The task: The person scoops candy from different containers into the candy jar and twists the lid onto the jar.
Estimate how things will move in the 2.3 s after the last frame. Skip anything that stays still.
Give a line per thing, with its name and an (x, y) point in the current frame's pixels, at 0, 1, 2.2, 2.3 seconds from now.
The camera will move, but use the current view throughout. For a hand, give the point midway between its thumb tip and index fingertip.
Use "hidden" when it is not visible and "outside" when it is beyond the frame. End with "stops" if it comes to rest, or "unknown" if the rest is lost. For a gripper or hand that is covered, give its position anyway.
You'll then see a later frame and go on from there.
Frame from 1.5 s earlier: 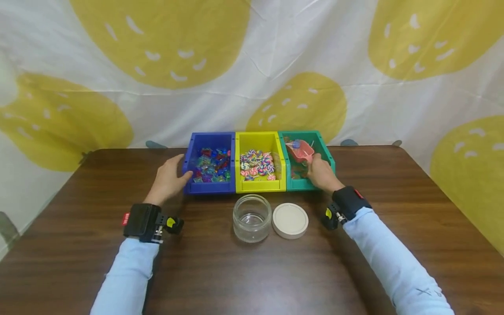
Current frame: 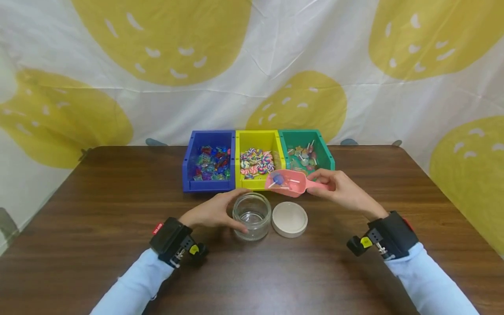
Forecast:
pink plastic scoop: (290, 183) (282, 193) (283, 178) (282, 171)
scoopful of translucent lollipops: (280, 180) (254, 219) stops
left hand: (247, 205) (250, 205) (241, 194) (231, 184)
right hand: (300, 186) (291, 190) (293, 174) (290, 167)

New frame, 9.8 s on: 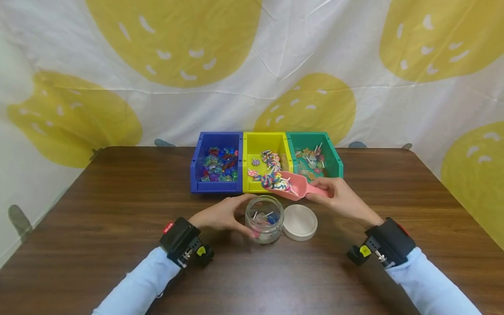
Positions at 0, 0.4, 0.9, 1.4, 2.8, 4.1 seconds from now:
pink plastic scoop: (291, 186) (294, 196) (296, 201) (295, 201) (294, 196) (249, 171)
scoopful of swirl lollipops: (276, 182) (278, 195) (281, 203) (287, 206) (264, 217) (264, 217)
left hand: (255, 210) (256, 210) (256, 210) (256, 210) (256, 210) (196, 167)
right hand: (298, 192) (303, 199) (307, 202) (307, 197) (304, 195) (256, 169)

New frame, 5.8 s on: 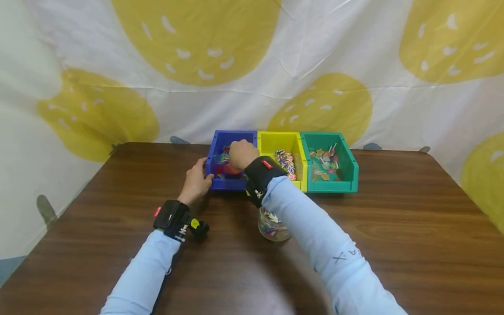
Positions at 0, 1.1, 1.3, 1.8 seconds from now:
pink plastic scoop: (229, 168) (231, 155) (233, 151) (233, 150)
right hand: (231, 158) (230, 170) (232, 167) (235, 162)

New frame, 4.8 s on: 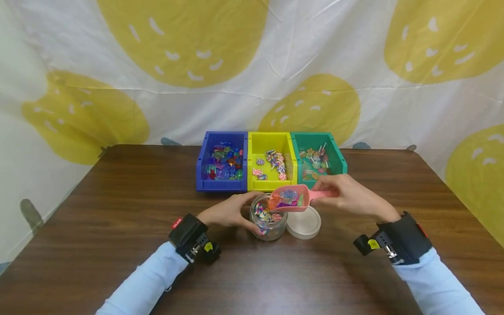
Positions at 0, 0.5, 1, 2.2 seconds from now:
pink plastic scoop: (292, 198) (294, 196) (296, 193) (286, 165)
scoopful of colorful gem candies: (285, 199) (283, 203) (269, 212) (269, 212)
left hand: (261, 207) (260, 207) (260, 208) (207, 164)
right hand: (305, 197) (304, 193) (307, 192) (289, 161)

